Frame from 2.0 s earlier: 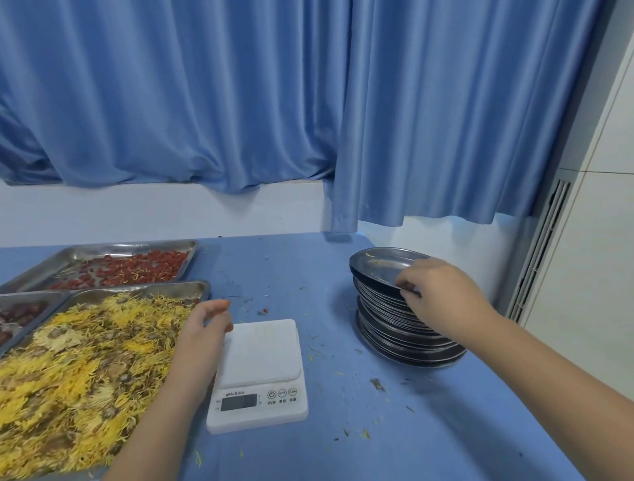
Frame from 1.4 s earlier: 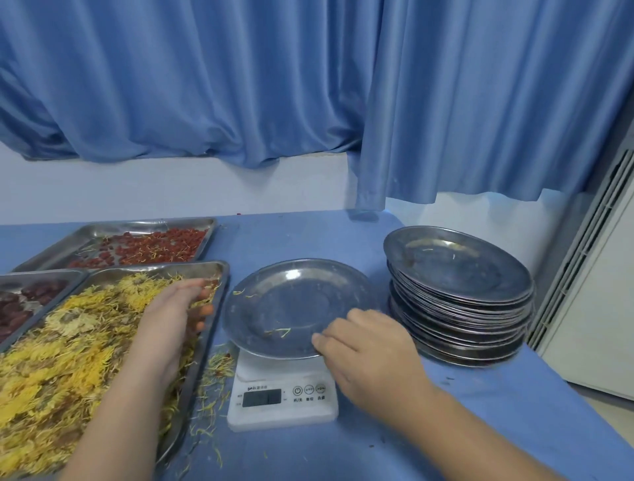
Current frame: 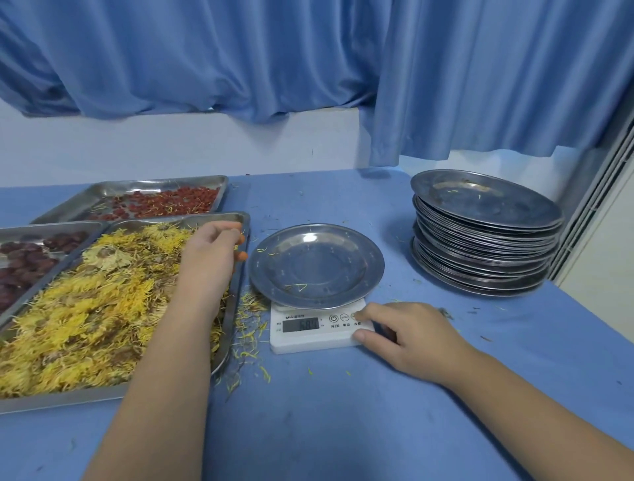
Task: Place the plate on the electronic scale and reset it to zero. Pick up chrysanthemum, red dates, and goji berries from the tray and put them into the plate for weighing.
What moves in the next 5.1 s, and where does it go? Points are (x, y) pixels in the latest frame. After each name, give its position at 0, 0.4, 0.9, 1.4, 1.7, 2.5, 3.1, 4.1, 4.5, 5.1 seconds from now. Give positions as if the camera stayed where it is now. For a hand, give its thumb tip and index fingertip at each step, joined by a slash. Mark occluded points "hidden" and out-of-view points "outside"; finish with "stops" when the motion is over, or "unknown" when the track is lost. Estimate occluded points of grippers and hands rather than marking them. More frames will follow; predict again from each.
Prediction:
pale dried chrysanthemum: (107, 257) (107, 257) (107, 257) (107, 257) (114, 246) (134, 213) (305, 248) (326, 261) stops
left hand: (232, 228)/(243, 220) (231, 227)/(242, 222) (228, 225)/(238, 221) (242, 211)/(249, 204) (119, 222)/(130, 221) (134, 200)/(136, 216) (313, 232)/(307, 242) outside outside/(20, 282) (39, 262)/(40, 259)
right hand: (355, 332)/(355, 322) (350, 339)/(360, 326) (361, 311)/(382, 321) (344, 250)/(377, 274) (339, 257)/(374, 276) (342, 257)/(382, 274) (354, 244)/(392, 267) (226, 296)/(216, 291) (233, 289)/(224, 293) (264, 258)/(252, 270)

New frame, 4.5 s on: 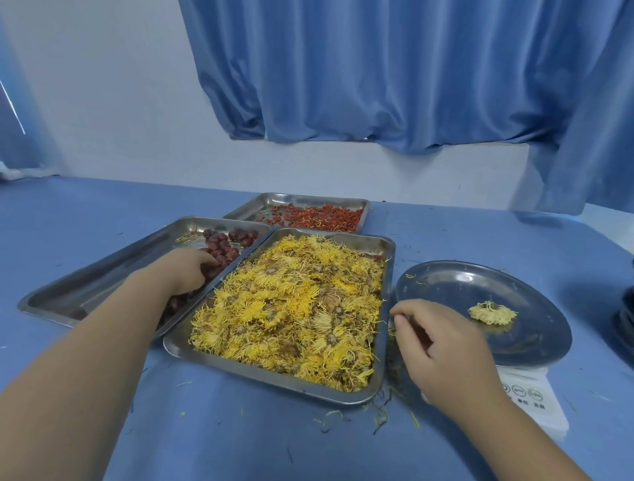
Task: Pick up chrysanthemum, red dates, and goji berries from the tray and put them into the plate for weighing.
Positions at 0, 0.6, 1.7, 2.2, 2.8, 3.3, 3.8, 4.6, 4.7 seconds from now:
left hand: (192, 275)/(217, 262) (241, 251)/(242, 248) (423, 283)/(439, 278) (326, 212)/(321, 224) (339, 229)/(336, 231) (339, 229)/(345, 235) (341, 227)/(352, 234) (334, 218)/(344, 219) (334, 221)/(343, 219)
right hand: (400, 318)/(389, 320) (439, 295)/(429, 305) (535, 272)/(515, 291) (459, 221)/(459, 228) (476, 219)/(477, 229) (479, 219)/(482, 234) (483, 217)/(484, 231) (493, 214)/(495, 229) (494, 213)/(496, 228)

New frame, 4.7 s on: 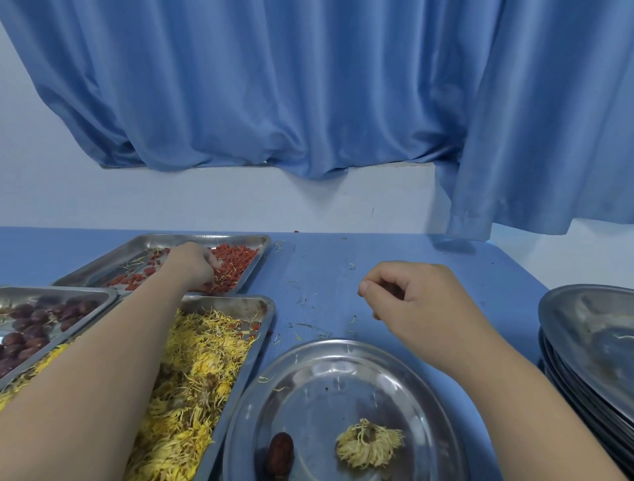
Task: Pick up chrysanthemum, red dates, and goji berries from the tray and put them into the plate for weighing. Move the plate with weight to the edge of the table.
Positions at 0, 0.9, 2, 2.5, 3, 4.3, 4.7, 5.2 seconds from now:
round steel plate: (344, 431) (344, 431) (344, 431) (344, 431) (340, 424) (326, 271) (323, 257) (310, 249)
pinch of goji berries: hidden (305, 320) (291, 254) stops
left hand: (205, 277)/(216, 274) (298, 339)/(318, 331) (312, 370)/(328, 381) (324, 323)/(334, 335) (310, 315)/(321, 332) (152, 229)/(192, 226) (144, 221)/(193, 218) (164, 220)/(217, 223)
right hand: (364, 282)/(369, 304) (393, 249)/(390, 273) (449, 469)/outside (450, 454)/(476, 477) (440, 452)/(448, 463) (347, 289)/(345, 277) (323, 264)/(327, 256) unknown

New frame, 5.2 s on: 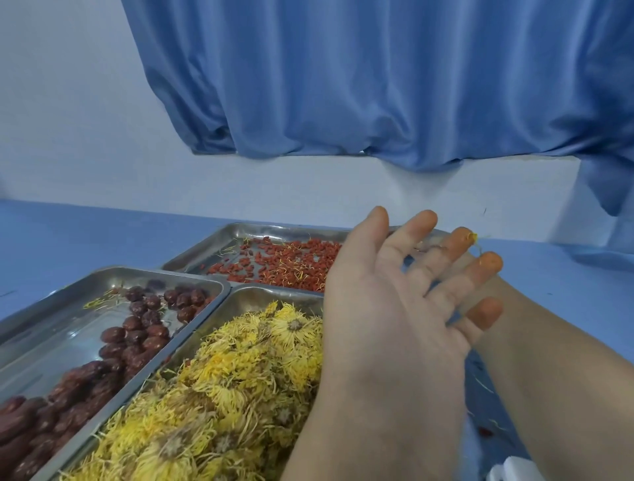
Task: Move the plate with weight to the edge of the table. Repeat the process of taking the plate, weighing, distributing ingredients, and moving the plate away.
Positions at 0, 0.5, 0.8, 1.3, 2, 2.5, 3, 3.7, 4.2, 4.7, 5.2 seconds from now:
round steel plate: (419, 251) (409, 240) (415, 242) stops
left hand: (394, 201)/(456, 210) (453, 227)/(508, 232) outside outside outside outside (428, 473)/(483, 469) (401, 454)/(467, 443) (440, 464)/(512, 474) (459, 470)/outside outside

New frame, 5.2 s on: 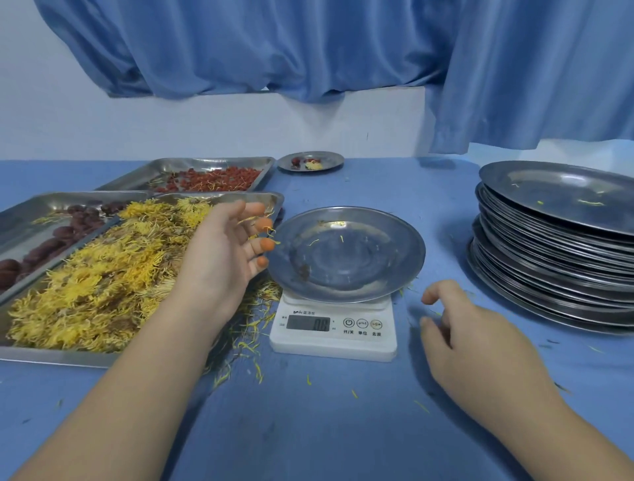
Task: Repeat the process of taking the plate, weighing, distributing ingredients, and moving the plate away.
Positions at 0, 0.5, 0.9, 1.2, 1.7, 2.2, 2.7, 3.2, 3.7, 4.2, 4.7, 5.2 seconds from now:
bright yellow chrysanthemum: hidden hidden hidden hidden hidden (146, 168) (305, 219) (333, 252) stops
left hand: (243, 204)/(266, 209) (272, 215)/(283, 215) (211, 198)/(229, 200) (131, 180)/(142, 182) (135, 211)/(156, 194) (125, 152)/(144, 148) (297, 202)/(313, 202) (317, 232)/(325, 228) (119, 208)/(135, 204) (31, 228)/(53, 223) (44, 260)/(77, 248) (39, 245)/(55, 235)
right hand: (424, 320)/(427, 312) (415, 318)/(409, 296) (388, 334)/(382, 326) (378, 260)/(368, 249) (380, 277)/(369, 272) (387, 271)/(377, 267) (395, 258)/(386, 257) (389, 263)/(378, 264) (211, 276)/(195, 266) (195, 293)/(186, 288) (199, 293)/(189, 296) (218, 279)/(202, 283)

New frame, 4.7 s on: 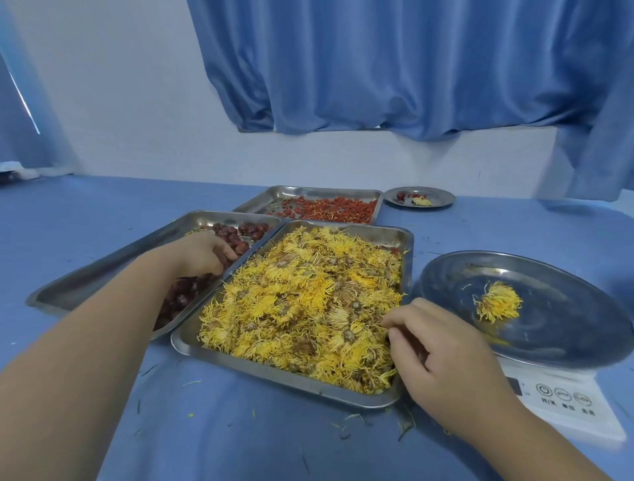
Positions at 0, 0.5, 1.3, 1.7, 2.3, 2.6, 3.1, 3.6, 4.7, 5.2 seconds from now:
plump dark red date: hidden hidden (451, 285) (464, 299) stops
pinch of goji berries: hidden hidden hidden hidden hidden hidden hidden hidden (375, 191) (468, 253)
left hand: (212, 272)/(235, 264) (215, 259)/(228, 252) (473, 284)/(477, 271) (470, 264)/(472, 256) (347, 182)/(346, 191) (364, 201)/(364, 208) (353, 220)/(358, 226) (345, 217)/(356, 225) (369, 195)/(375, 191) (458, 252)/(473, 248)
right hand: (393, 332)/(380, 333) (411, 320)/(396, 322) (600, 273)/(592, 266) (580, 253)/(578, 247) (512, 206)/(503, 213) (532, 206)/(526, 213) (535, 207)/(529, 209) (535, 207)/(528, 210) (546, 196)/(537, 203) (543, 179)/(534, 189)

